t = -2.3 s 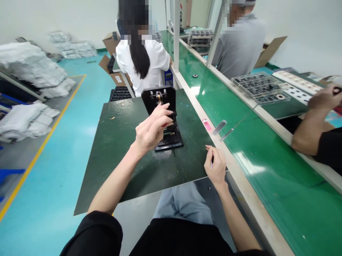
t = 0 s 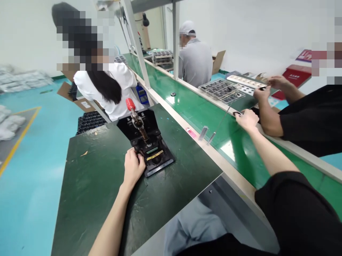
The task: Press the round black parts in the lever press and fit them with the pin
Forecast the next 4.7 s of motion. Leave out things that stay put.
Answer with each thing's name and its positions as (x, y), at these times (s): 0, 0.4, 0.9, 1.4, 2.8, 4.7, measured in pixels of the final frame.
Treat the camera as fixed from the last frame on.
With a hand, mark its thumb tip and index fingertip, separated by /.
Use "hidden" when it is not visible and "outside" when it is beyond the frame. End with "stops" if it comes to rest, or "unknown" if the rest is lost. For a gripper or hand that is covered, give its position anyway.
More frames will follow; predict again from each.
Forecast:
round black part: (173, 94) (173, 94) (173, 94) (173, 94) (173, 94) (196, 118)
left hand: (113, 155)/(114, 152) (114, 156)/(116, 152) (114, 158)/(116, 154) (114, 159)/(117, 155) (118, 161)/(121, 152) (113, 159)/(115, 154)

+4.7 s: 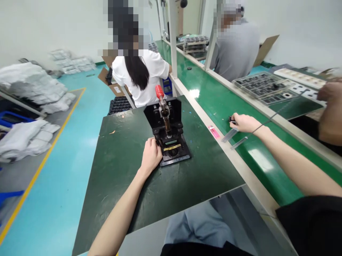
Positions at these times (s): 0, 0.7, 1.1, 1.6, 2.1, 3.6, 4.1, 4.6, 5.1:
round black part: (232, 119) (187, 180) (182, 176) (177, 174) (180, 175) (185, 178) stops
thin metal pin: hidden (207, 169) (203, 136) (183, 139) (183, 142) (207, 143) (205, 156) (199, 162) (216, 156)
left hand: (130, 145)/(133, 141) (171, 185)/(172, 169) (172, 182)/(173, 170) (175, 184)/(173, 169) (175, 184)/(173, 169) (172, 182)/(168, 168) (174, 182)/(167, 159) stops
right hand: (206, 123)/(208, 120) (173, 169)/(174, 170) (172, 141)/(166, 140) (159, 142)/(155, 145) (153, 146)/(152, 147) (170, 146)/(171, 150) (172, 166)/(175, 172) (171, 169)/(175, 176) (188, 158)/(184, 154)

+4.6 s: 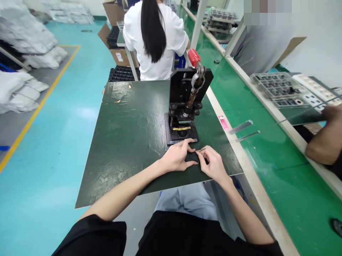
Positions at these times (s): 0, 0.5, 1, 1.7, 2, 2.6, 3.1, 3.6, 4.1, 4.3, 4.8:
round black part: (193, 157) (195, 157) (195, 162) (194, 154) (194, 154) (192, 154) (193, 155) (196, 154) (182, 133) stops
thin metal pin: (202, 150) (222, 147) (201, 149) (215, 143) (207, 144) (202, 149) (203, 150) (220, 154) (220, 156) (219, 155) (218, 159)
left hand: (172, 164)/(170, 142) (172, 165)/(170, 143) (180, 155)/(176, 164) (171, 160)/(170, 147) (173, 162)/(170, 147) (171, 161)/(170, 147) (172, 161)/(168, 149) (171, 159)/(168, 145) (159, 137)/(151, 127) (159, 137)/(151, 126) (134, 99)/(129, 96)
right hand: (173, 153)/(176, 160) (192, 145)/(189, 141) (178, 146)/(172, 136) (182, 145)/(181, 146) (176, 147)/(177, 151) (174, 150)/(175, 156) (177, 146)/(181, 153) (192, 152)/(187, 149) (189, 153)/(184, 149) stops

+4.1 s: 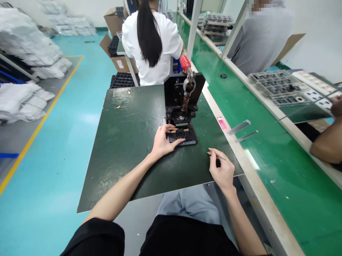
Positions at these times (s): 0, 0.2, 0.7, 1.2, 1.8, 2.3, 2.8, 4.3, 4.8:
red-handled press lever: (185, 63) (185, 63) (185, 63) (191, 39) (189, 118) (187, 66) stops
round black part: (180, 134) (180, 134) (182, 135) (182, 135) (182, 135) (182, 135) (182, 136) (296, 119) (287, 120)
thin metal pin: (220, 156) (219, 156) (218, 160) (218, 160) (221, 164) hidden hidden hidden hidden
left hand: (158, 140)/(150, 129) (158, 140)/(149, 129) (131, 104)/(126, 101) (181, 52)/(179, 42) (181, 112)/(172, 111) (126, 80)/(135, 85) (133, 116)/(135, 115) (134, 121)/(133, 117) (134, 121)/(133, 117)
right hand: (188, 154)/(183, 151) (188, 155)/(183, 151) (188, 155)/(182, 150) (188, 154)/(183, 151) (190, 152)/(185, 148) (198, 152)/(190, 139) (151, 134)/(158, 132) (251, 112)/(258, 115) (209, 105)/(214, 95)

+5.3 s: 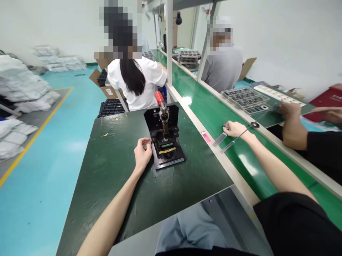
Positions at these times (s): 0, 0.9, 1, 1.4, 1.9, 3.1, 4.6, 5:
round black part: (226, 127) (190, 181) (188, 180) (190, 176) (182, 179) (170, 176) (172, 176) (177, 179)
thin metal pin: hidden hidden hidden hidden (207, 158) (175, 146) (194, 165) (196, 164)
left hand: (124, 144)/(124, 140) (166, 167)/(170, 168) (164, 164)/(169, 166) (168, 170)/(169, 166) (167, 177)/(169, 168) (170, 190)/(171, 171) (168, 185)/(167, 166) (167, 184)/(164, 170)
right hand: (199, 129)/(201, 128) (167, 183)/(166, 179) (167, 184)/(167, 179) (167, 180)/(168, 173) (181, 156)/(169, 152) (145, 148)/(146, 152) (168, 171)/(168, 177) (168, 169)/(169, 173)

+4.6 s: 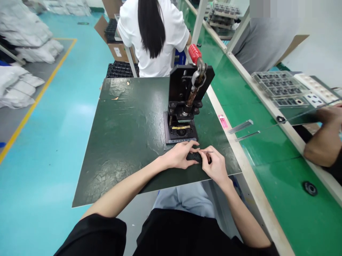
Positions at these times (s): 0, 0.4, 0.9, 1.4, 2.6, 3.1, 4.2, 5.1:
thin metal pin: (206, 151) (208, 151) (222, 149) (212, 149) (209, 149) (204, 150) (219, 147) (215, 150)
left hand: (171, 164)/(174, 147) (171, 163)/(172, 150) (172, 164)/(172, 148) (172, 164)/(173, 149) (172, 163)/(171, 154) stops
right hand: (176, 151)/(174, 157) (176, 149)/(176, 154) (186, 146)/(181, 151) (180, 148)/(181, 152) (177, 150)/(178, 155) (175, 151)/(175, 156) (192, 149)/(189, 138) (183, 151)/(190, 141)

